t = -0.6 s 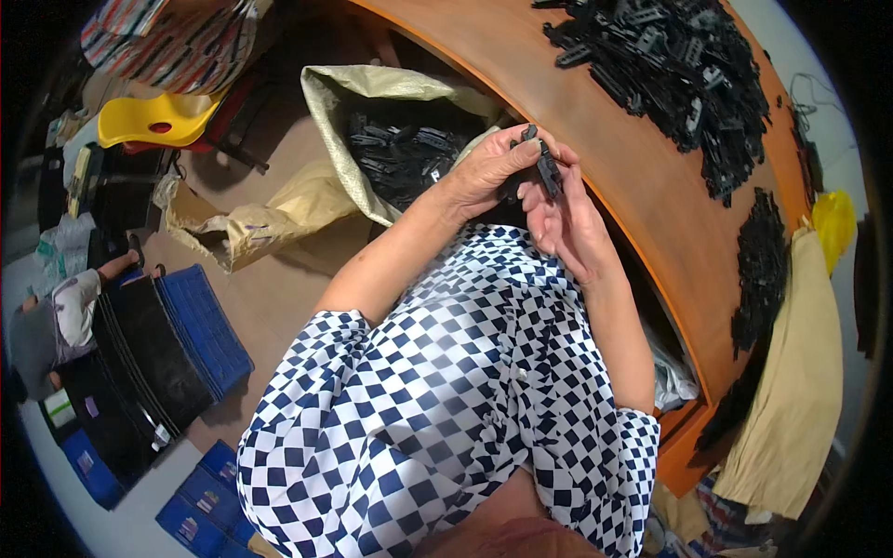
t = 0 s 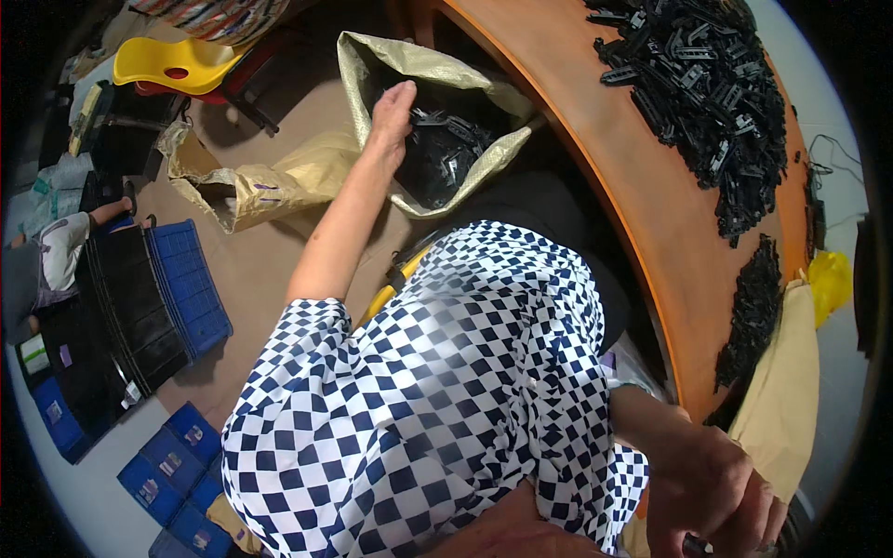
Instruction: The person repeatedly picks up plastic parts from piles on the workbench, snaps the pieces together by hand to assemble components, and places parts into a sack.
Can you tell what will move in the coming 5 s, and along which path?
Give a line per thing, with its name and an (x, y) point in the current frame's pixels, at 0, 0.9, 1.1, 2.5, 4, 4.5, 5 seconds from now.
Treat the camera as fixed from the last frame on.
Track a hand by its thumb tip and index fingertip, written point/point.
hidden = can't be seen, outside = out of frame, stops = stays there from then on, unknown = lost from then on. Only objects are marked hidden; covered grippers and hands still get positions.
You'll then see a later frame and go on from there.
black slotted plastic piece: hidden hidden hidden hidden (736, 223) (710, 232) (690, 227)
left hand: (416, 81)/(419, 82) (460, 97)/(441, 91) (457, 124)/(437, 110) (429, 146)/(432, 132) (721, 258)/(725, 254) (700, 243)/(711, 222) (676, 236)/(693, 215)
right hand: outside (830, 262)/(842, 258) (711, 428)/(736, 435) (674, 552)/outside (736, 314)/(746, 308) (736, 301)/(745, 295) (747, 287)/(748, 293)

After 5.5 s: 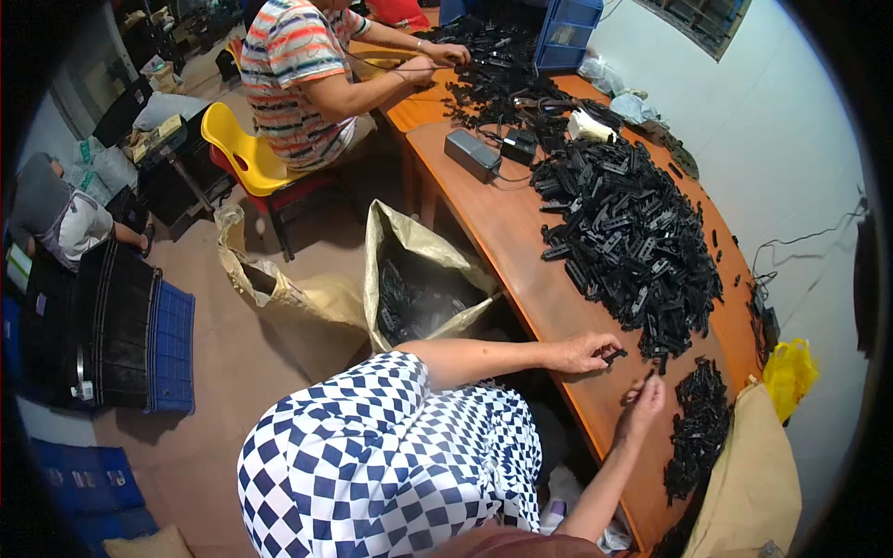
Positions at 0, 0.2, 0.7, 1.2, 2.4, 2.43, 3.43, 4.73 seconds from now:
black slotted plastic piece: (614, 356) (609, 352) (613, 354) (612, 352) (599, 328) (597, 327) (586, 340) hidden
small black plastic insert: (653, 371) (628, 362) (628, 366) (629, 364) (599, 339) (597, 338) (586, 351) hidden
left hand: (604, 365)/(617, 348) (602, 361)/(614, 344) (603, 362)/(616, 344) (605, 363)/(616, 345) (597, 343)/(605, 331) (595, 344)/(603, 332) (588, 340)/(597, 337) (660, 353)/(665, 358)
right hand: (651, 377)/(643, 377) (631, 370)/(623, 371) (631, 372)/(626, 370) (632, 371)/(627, 371) (601, 349)/(600, 337) (599, 349)/(598, 337) (573, 353)/(589, 335) (673, 418)/(675, 412)

